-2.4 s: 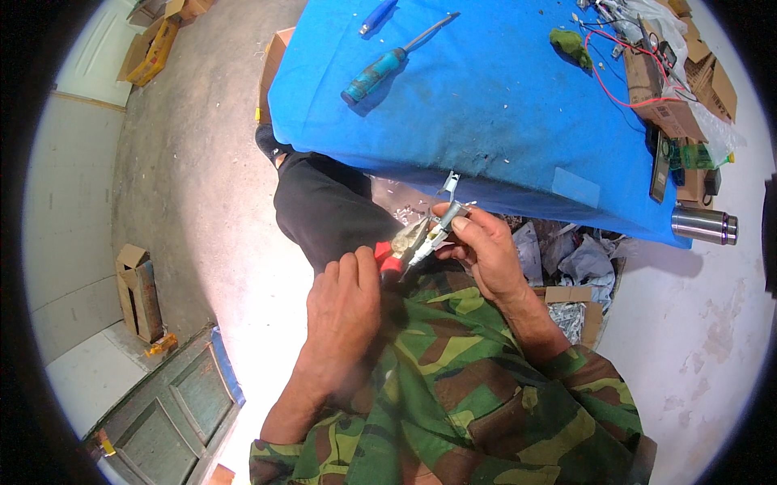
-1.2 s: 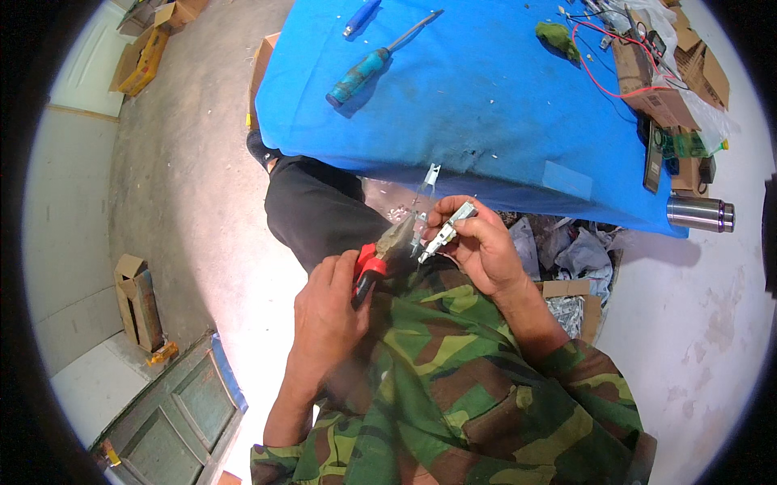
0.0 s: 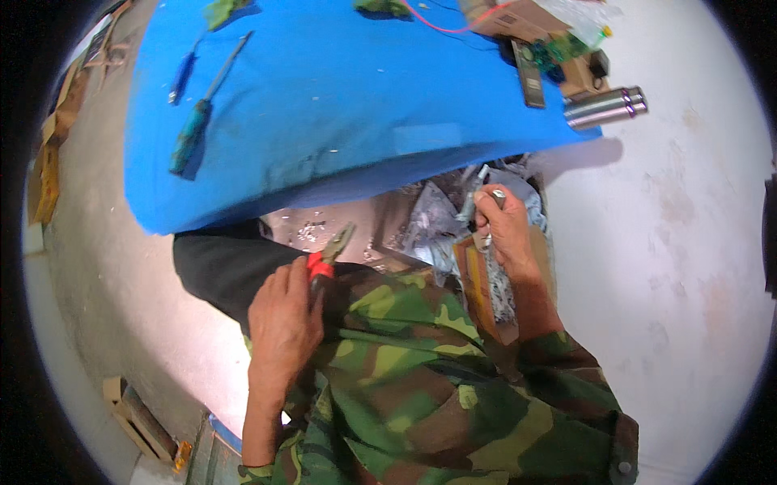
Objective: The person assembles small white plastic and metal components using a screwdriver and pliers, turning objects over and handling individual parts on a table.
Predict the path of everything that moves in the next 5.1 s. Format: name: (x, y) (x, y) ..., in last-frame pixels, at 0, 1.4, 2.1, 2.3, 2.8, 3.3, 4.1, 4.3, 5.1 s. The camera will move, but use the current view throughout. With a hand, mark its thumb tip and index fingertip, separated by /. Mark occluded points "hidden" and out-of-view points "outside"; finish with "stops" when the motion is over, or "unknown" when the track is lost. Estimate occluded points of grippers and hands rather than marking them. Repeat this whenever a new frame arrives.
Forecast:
red-handled pliers: (323, 262) (354, 238) (347, 234) (362, 224) (275, 241) (290, 246) (143, 200) (153, 183) (155, 187)
small metal motor with prongs: (498, 199) (408, 207) (451, 195) (511, 168) (487, 159) (389, 197) (344, 103) (318, 89) (281, 80)
white plastic housing: (489, 234) (393, 232) (439, 229) (487, 189) (458, 169) (360, 208) (306, 90) (282, 81) (247, 76)
thin metal bracket: (471, 200) hidden (436, 262) hidden hidden hidden hidden hidden hidden
left hand: (314, 293)/(304, 260) (377, 266)/(357, 237) (368, 259)/(357, 235) (380, 251)/(371, 225) (300, 263)/(288, 245) (309, 269)/(287, 248) (158, 213)/(130, 210) (168, 198)/(138, 191) (164, 203)/(141, 190)
right hand: (477, 195)/(474, 197) (411, 180)/(397, 190) (460, 172)/(431, 182) (528, 150)/(504, 154) (508, 144)/(489, 146) (406, 170)/(395, 183) (344, 75)/(326, 98) (312, 67)/(299, 91) (279, 70)/(256, 86)

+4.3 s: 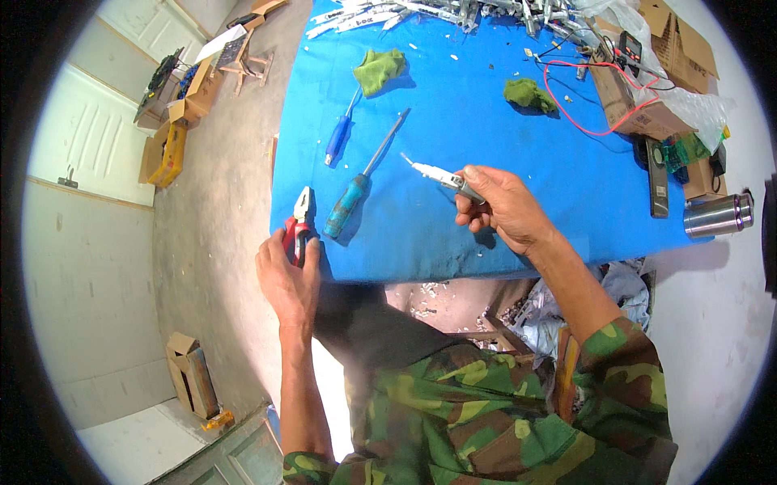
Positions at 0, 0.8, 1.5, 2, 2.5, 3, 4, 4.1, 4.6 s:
small metal motor with prongs: (470, 190) (436, 171) (434, 181) (434, 184) (433, 185) (434, 183) (444, 168) stops
white plastic housing: (437, 175) (404, 160) (398, 176) (397, 179) (396, 180) (397, 173) (412, 147) stops
right hand: (467, 169)/(452, 186) (435, 162)/(411, 170) (426, 191)/(406, 183) (426, 194)/(409, 187) (423, 194)/(406, 184) (423, 189)/(405, 185) (443, 149)/(415, 173) stops

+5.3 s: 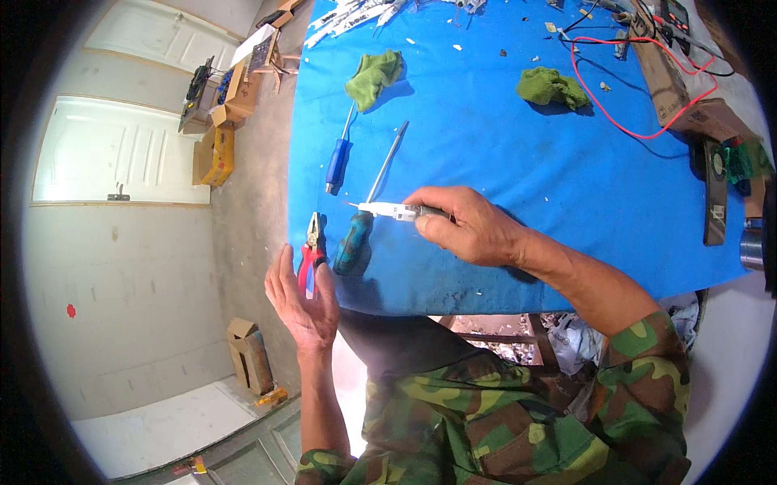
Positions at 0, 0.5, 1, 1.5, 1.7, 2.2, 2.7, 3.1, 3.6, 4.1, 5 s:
small metal motor with prongs: (432, 215) (426, 233) (412, 238) (411, 241) (414, 246) (409, 243) (409, 244) (409, 242) (417, 228) (425, 213) (455, 161)
white plastic housing: (387, 210) (393, 233) (383, 247) (386, 248) (387, 253) (388, 250) (390, 251) (391, 249) (397, 236) (405, 220) (413, 198)
left hand: (325, 268)/(292, 245) (393, 250)/(385, 213) (385, 259)/(378, 230) (381, 258)/(377, 237) (384, 260)/(378, 243) (391, 261)/(372, 261) (394, 261)/(374, 274) (396, 260)/(377, 275) (402, 243)/(386, 260) (410, 229)/(397, 247) (425, 203)/(410, 226)
right hand: (420, 223)/(408, 218) (418, 246)/(405, 229) (416, 250)/(402, 229) (410, 253)/(403, 239) (413, 260)/(412, 248) (409, 260)/(416, 242) (408, 259)/(419, 242) (406, 258)/(420, 240) (410, 244)/(422, 228) (417, 225)/(430, 215) (437, 171)/(442, 152)

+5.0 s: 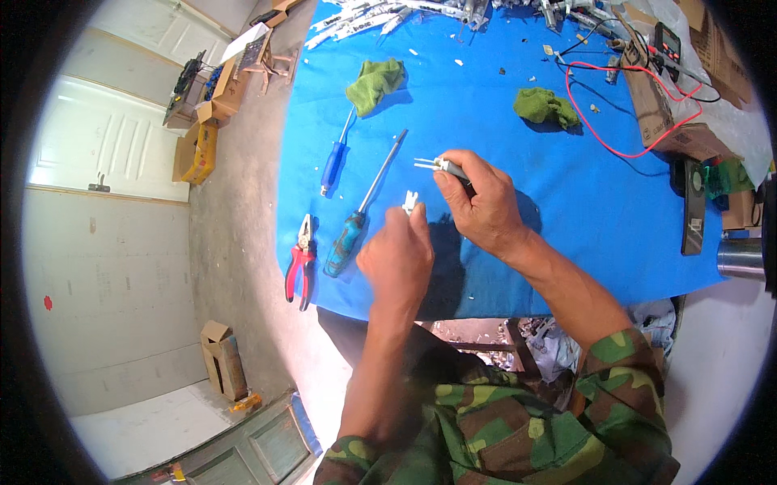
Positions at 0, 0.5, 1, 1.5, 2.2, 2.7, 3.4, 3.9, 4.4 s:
small metal motor with prongs: (454, 171) (442, 184) (443, 187) (446, 188) (461, 157) (474, 207) (481, 299) (484, 310) (479, 336)
white plastic housing: (410, 204) (405, 218) (409, 219) (411, 221) (421, 222) (421, 217) (422, 212) (419, 210) (399, 196)
left hand: (421, 209)/(406, 231) (415, 221)/(407, 237) (418, 221)/(409, 233) (421, 223)/(409, 230) (430, 223)/(415, 228) (430, 220)/(416, 224) (431, 215)/(417, 220) (429, 214)/(416, 221) (406, 203)/(407, 219)
right hand: (437, 179)/(442, 161) (430, 195)/(436, 172) (432, 195)/(437, 176) (435, 195)/(440, 176) (452, 170)/(450, 158) (488, 189)/(444, 186) (509, 271)/(447, 280) (510, 282)/(448, 294) (497, 323)/(463, 324)

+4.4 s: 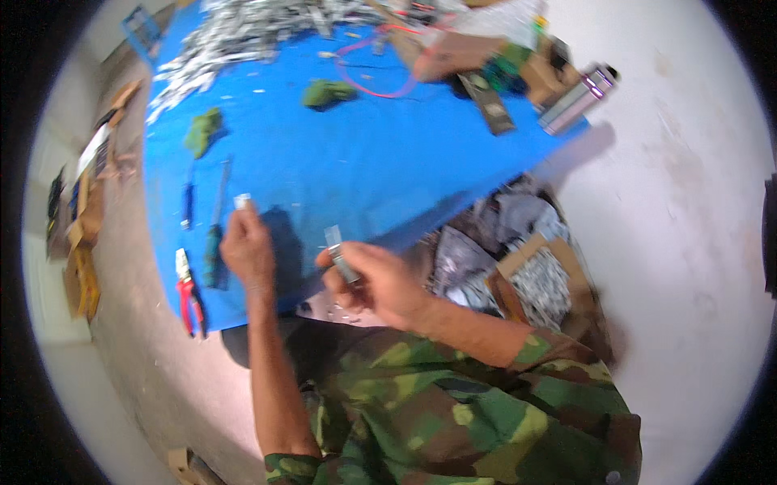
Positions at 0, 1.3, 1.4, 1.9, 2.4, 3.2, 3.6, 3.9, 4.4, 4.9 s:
red-handled pliers: (187, 289) (187, 289) (187, 289) (187, 289) (187, 289) (187, 289) (187, 289) (187, 289) (194, 302) (299, 352)
small metal motor with prongs: (342, 264) (372, 300) (365, 303) (334, 300) (318, 304) (316, 301) (325, 297) (327, 297) (317, 303) (308, 305)
left hand: (249, 204)/(256, 221) (316, 307)/(315, 299) (314, 312)/(314, 306) (299, 330)/(300, 324) (305, 332)/(304, 326) (306, 333)/(305, 327) (241, 334)/(224, 327) (209, 303)/(179, 297) (200, 325)/(191, 317) (288, 392)/(308, 352)
right hand: (348, 244)/(325, 262) (374, 300)/(358, 294) (367, 304)/(352, 296) (332, 314)/(324, 293) (313, 319)/(311, 291) (315, 313)/(309, 290) (317, 310)/(317, 287) (320, 309)/(321, 288) (315, 316)/(304, 296) (305, 315)/(296, 300)

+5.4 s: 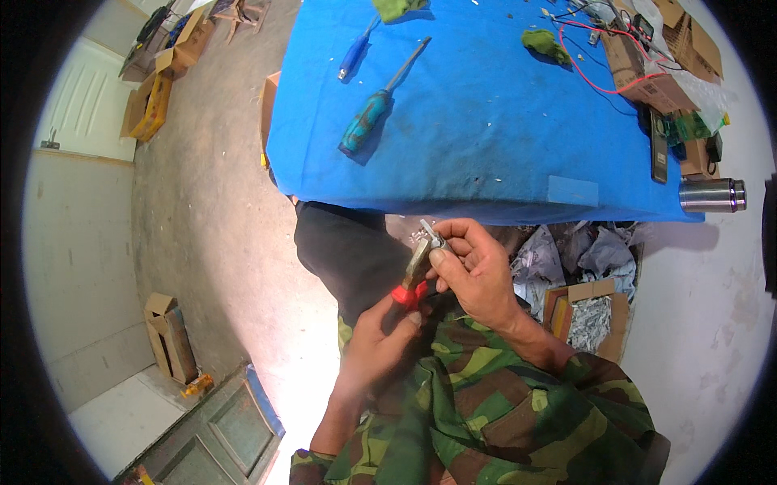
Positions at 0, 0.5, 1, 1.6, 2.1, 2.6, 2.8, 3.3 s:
red-handled pliers: (410, 289) (396, 291) (389, 283) (391, 283) (389, 287) (395, 283) (393, 284) (387, 276)
left hand: (419, 318)/(421, 294) (404, 314)/(402, 289) (389, 310)/(380, 275) (388, 311)/(373, 274) (405, 328)/(389, 276) (391, 319)/(383, 266) (389, 317)/(376, 263) (379, 309)/(372, 261)
right hand: (434, 255)/(431, 233) (426, 259)/(421, 238) stops

